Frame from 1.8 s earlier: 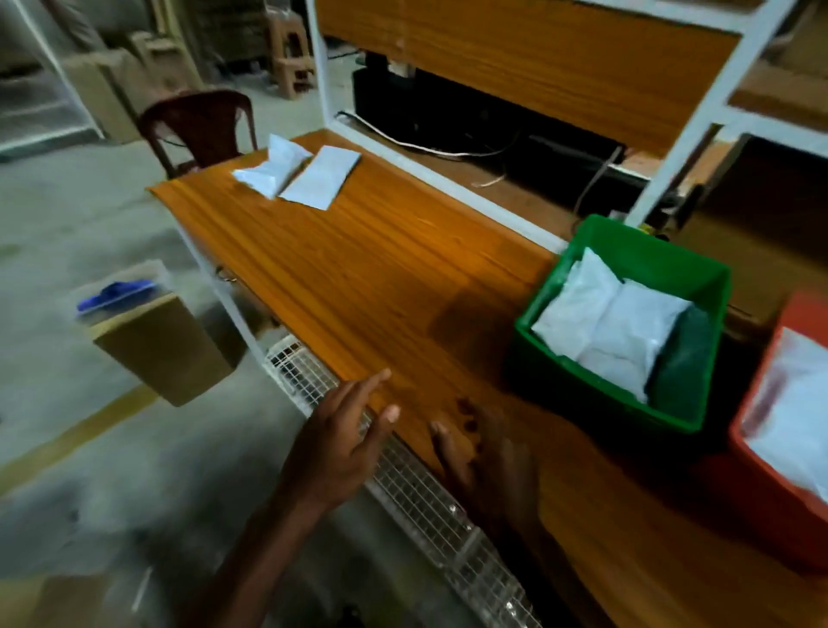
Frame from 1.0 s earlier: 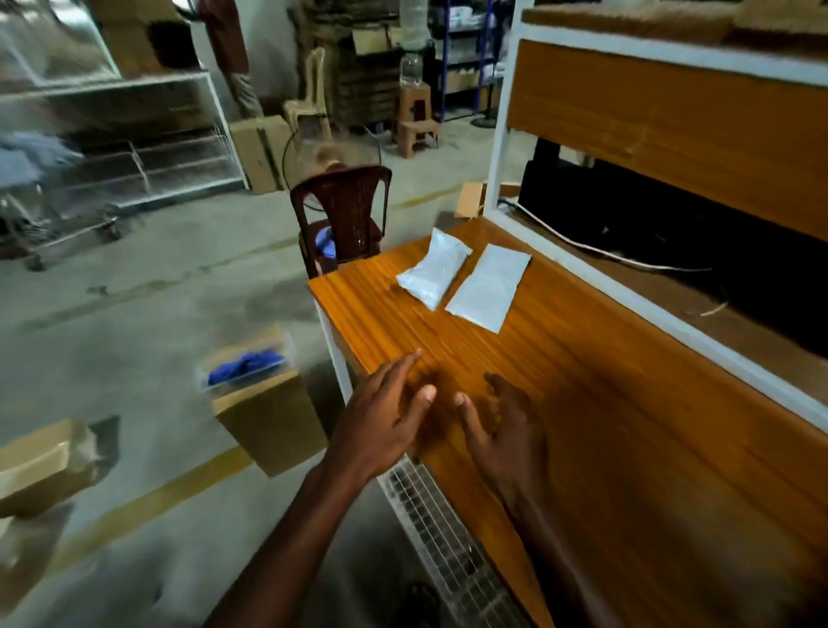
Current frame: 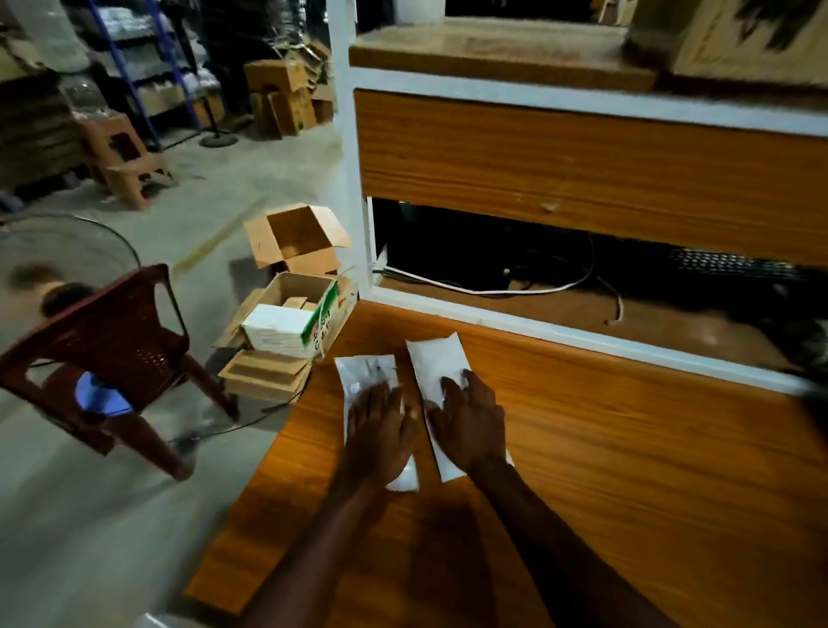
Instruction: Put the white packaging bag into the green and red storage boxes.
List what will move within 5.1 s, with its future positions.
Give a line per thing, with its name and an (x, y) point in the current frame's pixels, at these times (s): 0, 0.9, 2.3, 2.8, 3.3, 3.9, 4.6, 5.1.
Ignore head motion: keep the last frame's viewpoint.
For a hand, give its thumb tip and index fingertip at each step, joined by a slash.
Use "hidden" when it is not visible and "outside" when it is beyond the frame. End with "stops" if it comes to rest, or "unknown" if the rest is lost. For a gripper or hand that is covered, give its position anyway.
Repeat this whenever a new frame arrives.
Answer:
white packaging bag: (375, 417) (375, 438) outside outside outside outside outside outside
white packaging bag: (450, 404) (444, 432) outside outside outside outside outside outside
left hand: (414, 410)/(400, 393) (393, 440)/(369, 398) outside outside outside outside outside outside
right hand: (430, 404)/(444, 381) (434, 432)/(451, 411) outside outside outside outside outside outside

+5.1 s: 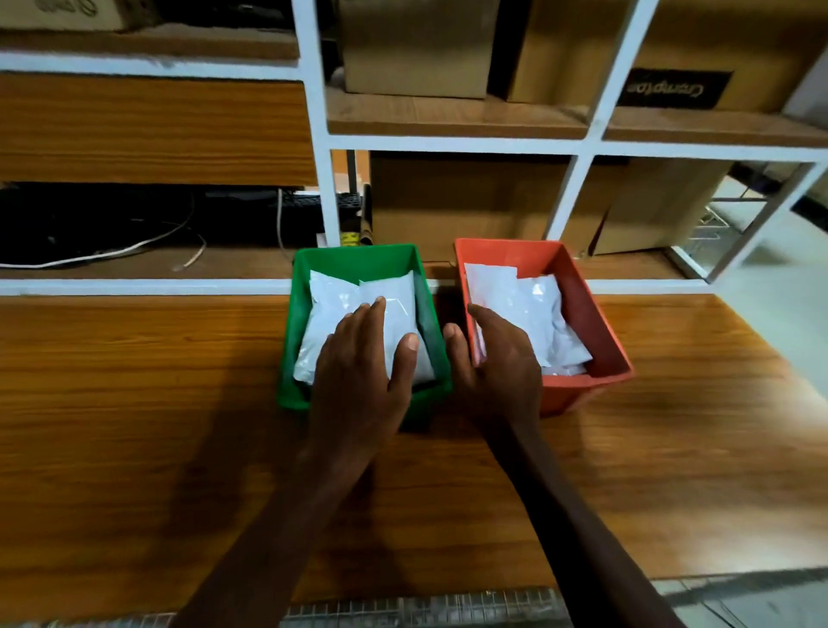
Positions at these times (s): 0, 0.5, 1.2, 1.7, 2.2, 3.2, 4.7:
red storage box: (540, 321) (540, 321) (511, 324) (567, 331) (713, 336) (697, 325) hidden
left hand: (407, 333)/(380, 299) (544, 308)/(502, 279) (498, 278)/(479, 301) (539, 286)/(543, 316) (703, 294)/(712, 320) (738, 282)/(731, 299) (319, 309)/(286, 294)
right hand: (454, 329)/(471, 311) (587, 306)/(610, 291) (585, 292)/(577, 318) (655, 294)/(667, 318) outside outside (429, 298)/(426, 315)

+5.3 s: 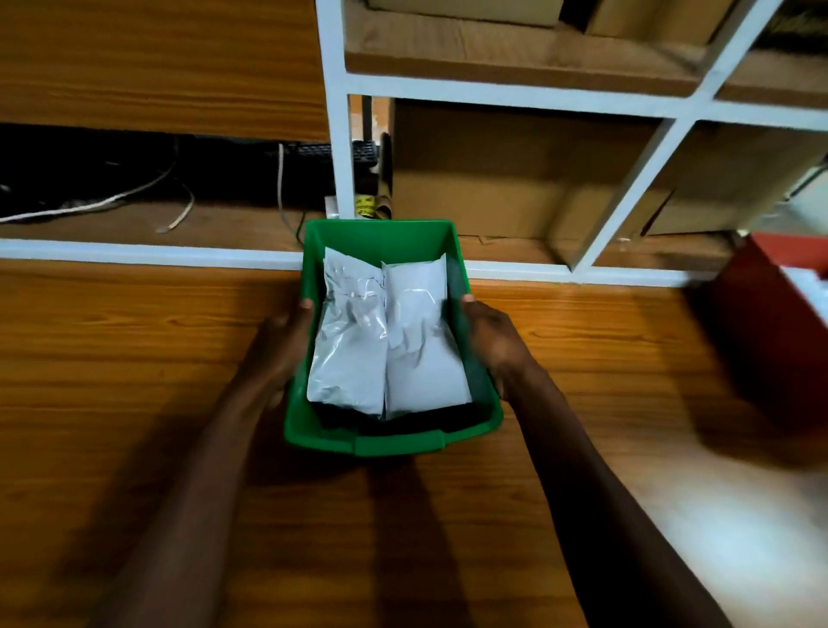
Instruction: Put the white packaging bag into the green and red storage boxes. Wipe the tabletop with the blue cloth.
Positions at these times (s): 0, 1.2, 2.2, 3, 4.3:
white packaging bag: (352, 334) (685, 329) (711, 333) (711, 333) hidden
white packaging bag: (423, 337) (748, 341) (783, 345) (783, 345) hidden
green storage box: (391, 339) (741, 337) (769, 336) outside hidden
left hand: (312, 295)/(332, 323) (641, 289)/(638, 321) (670, 293)/(664, 323) (798, 406)/(723, 349) outside
right hand: (462, 291)/(447, 323) (797, 304)/(807, 337) outside outside outside

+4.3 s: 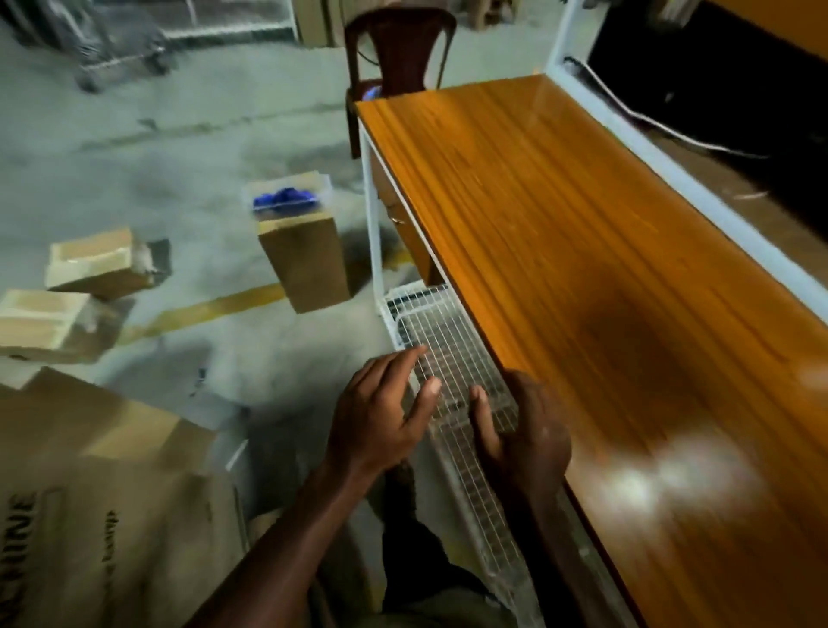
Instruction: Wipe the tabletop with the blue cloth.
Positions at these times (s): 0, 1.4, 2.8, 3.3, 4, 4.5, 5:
blue cloth: (286, 201) (286, 201) (402, 108) (499, 97) (577, 122) (488, 194) (491, 233)
left hand: (430, 377)/(423, 347) (260, 149)/(250, 151) (346, 136)/(351, 124) (443, 185)/(430, 171) (438, 182)/(427, 157) (430, 171)/(425, 157) (431, 174)/(426, 156)
right hand: (477, 390)/(500, 370) (272, 160)/(282, 161) (398, 116)/(416, 106) (490, 93)/(503, 100) (562, 115)/(581, 120) (475, 199)/(490, 191) (467, 242)/(499, 225)

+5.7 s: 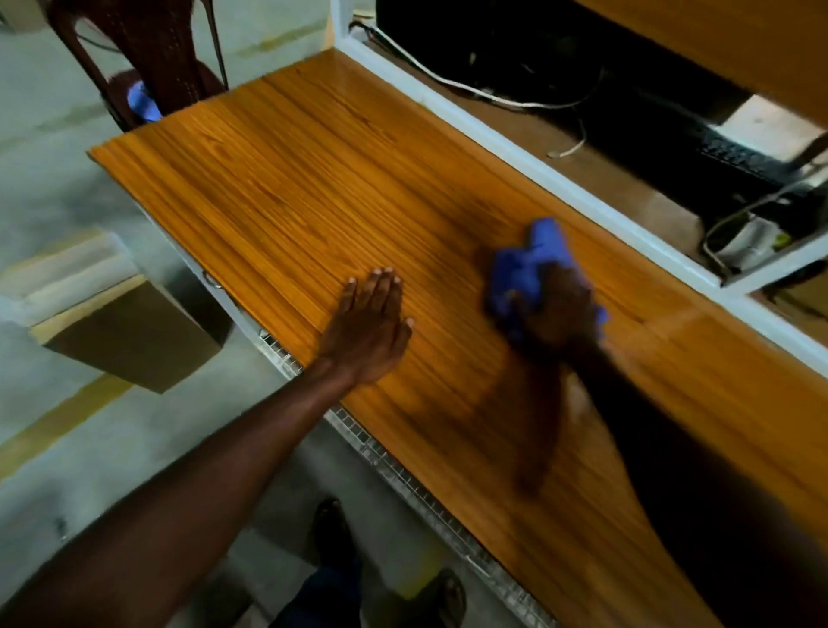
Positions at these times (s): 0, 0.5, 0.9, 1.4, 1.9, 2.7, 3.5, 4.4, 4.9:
blue cloth: (537, 285) (662, 314) (456, 468) (769, 383) (505, 509) (806, 474) (819, 570) outside outside
left hand: (409, 320)/(393, 281) (411, 321)/(396, 279) (408, 319)/(396, 277) (406, 319)/(395, 276) (411, 321)/(398, 281) (573, 455)/(550, 397) (560, 444)/(547, 394) outside outside
right hand: (519, 291)/(548, 281) (643, 313)/(665, 307) (435, 516)/(449, 438) (739, 371)/(773, 371) (488, 536)/(505, 471) (794, 485)/(787, 477) (804, 580)/(822, 545) outside outside

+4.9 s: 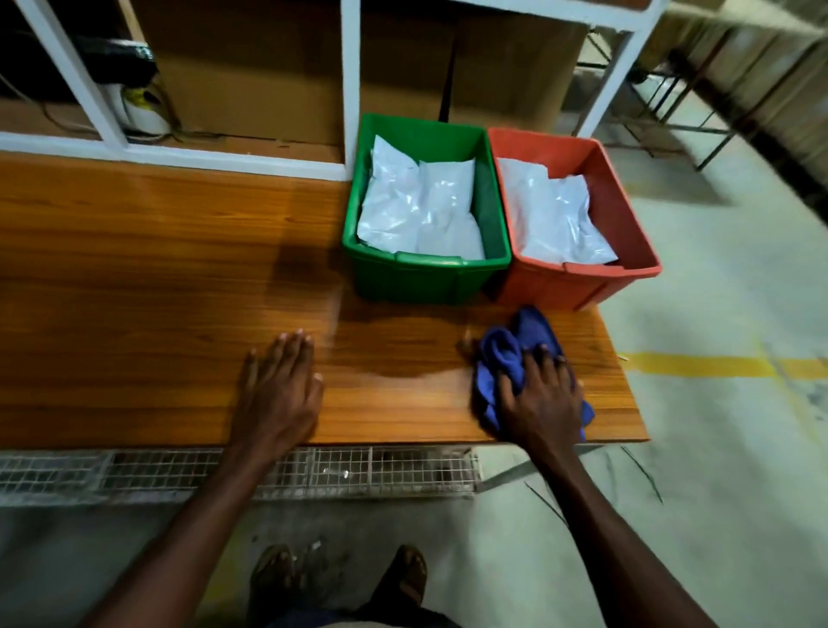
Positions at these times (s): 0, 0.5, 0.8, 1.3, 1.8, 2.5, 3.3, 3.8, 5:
blue cloth: (524, 375) (446, 389) (346, 405) (209, 394) (93, 394) outside outside outside outside
left hand: (319, 374)/(303, 334) (318, 375)/(303, 337) (202, 366)/(180, 338) (121, 381)/(98, 353) (6, 385)/outside outside outside outside outside
right hand: (506, 378)/(530, 361) (418, 403)/(443, 371) (309, 442)/(335, 388) (165, 432)/(205, 381) (42, 443)/(93, 382) outside outside outside outside

